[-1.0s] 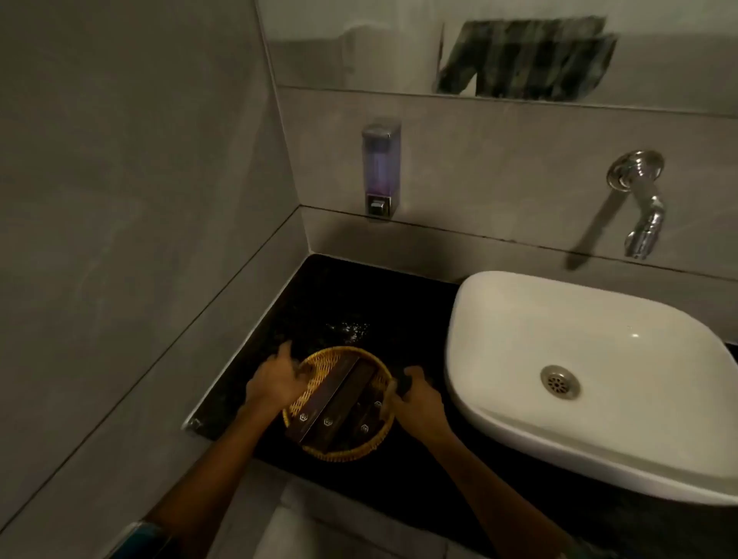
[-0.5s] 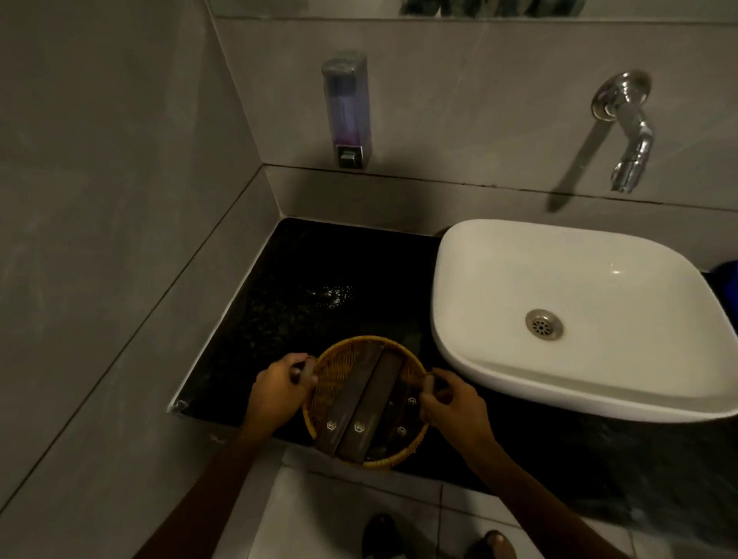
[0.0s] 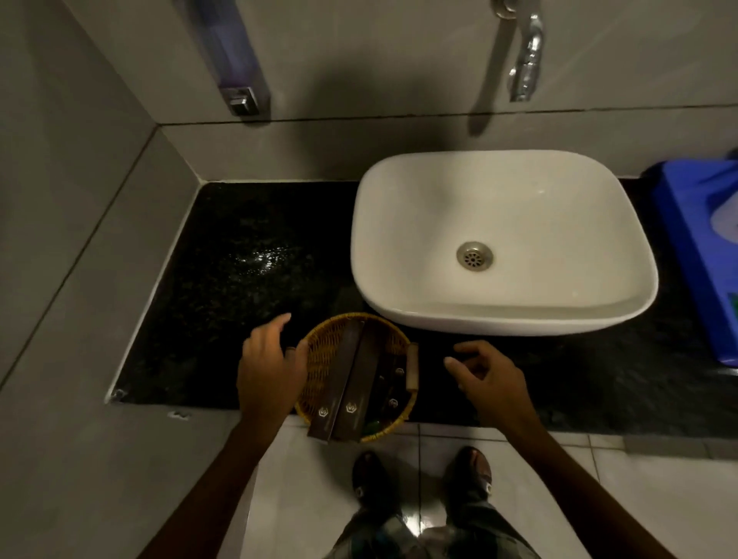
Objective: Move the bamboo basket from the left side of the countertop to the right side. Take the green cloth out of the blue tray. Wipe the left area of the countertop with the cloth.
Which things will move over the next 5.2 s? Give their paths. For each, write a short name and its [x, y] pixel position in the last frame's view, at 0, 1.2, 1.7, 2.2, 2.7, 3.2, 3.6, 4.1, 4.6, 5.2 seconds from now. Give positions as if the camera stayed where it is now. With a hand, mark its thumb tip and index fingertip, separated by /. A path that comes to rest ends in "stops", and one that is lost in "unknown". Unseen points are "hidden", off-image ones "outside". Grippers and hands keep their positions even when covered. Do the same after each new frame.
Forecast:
folded green cloth: [733, 304] outside [604, 200] [262, 277] [299, 242] [289, 257] [229, 283] [281, 240] [306, 233] [328, 222]
left hand: [304, 342]/[287, 317] outside [561, 189]/[554, 179] [252, 276]/[237, 260] [203, 303]/[187, 289] [197, 305]/[186, 289] [186, 307]/[185, 292] stops
right hand: [447, 361]/[453, 349] outside [593, 196]/[588, 174] [274, 277]/[278, 238] [280, 252]/[294, 227] [278, 274]/[277, 255] [221, 308]/[213, 288] [255, 266]/[259, 244] [282, 245]/[291, 224] [302, 228]/[315, 209]

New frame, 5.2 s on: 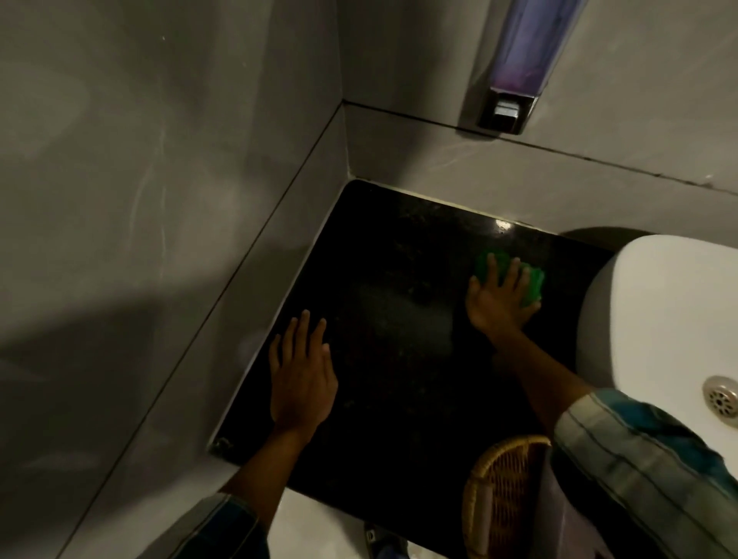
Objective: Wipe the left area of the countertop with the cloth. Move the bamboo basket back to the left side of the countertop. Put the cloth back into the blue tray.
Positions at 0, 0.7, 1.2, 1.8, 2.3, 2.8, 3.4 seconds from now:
round bamboo basket with brown boxes: [525, 513] [525, 513] [525, 513] [437, 423] [422, 411] stops
folded green cloth: [511, 281] [459, 269] [459, 282] [459, 282] [459, 282] [470, 273] outside
left hand: [323, 347]/[318, 323] [324, 348]/[320, 325] [459, 458]/[443, 459] [376, 391]/[358, 406] [406, 297]/[390, 288] [467, 278]/[453, 274] outside
right hand: [477, 280]/[495, 258] [420, 277]/[438, 248] outside [524, 435]/[515, 438] [497, 326]/[506, 321] [475, 292]/[473, 299] outside

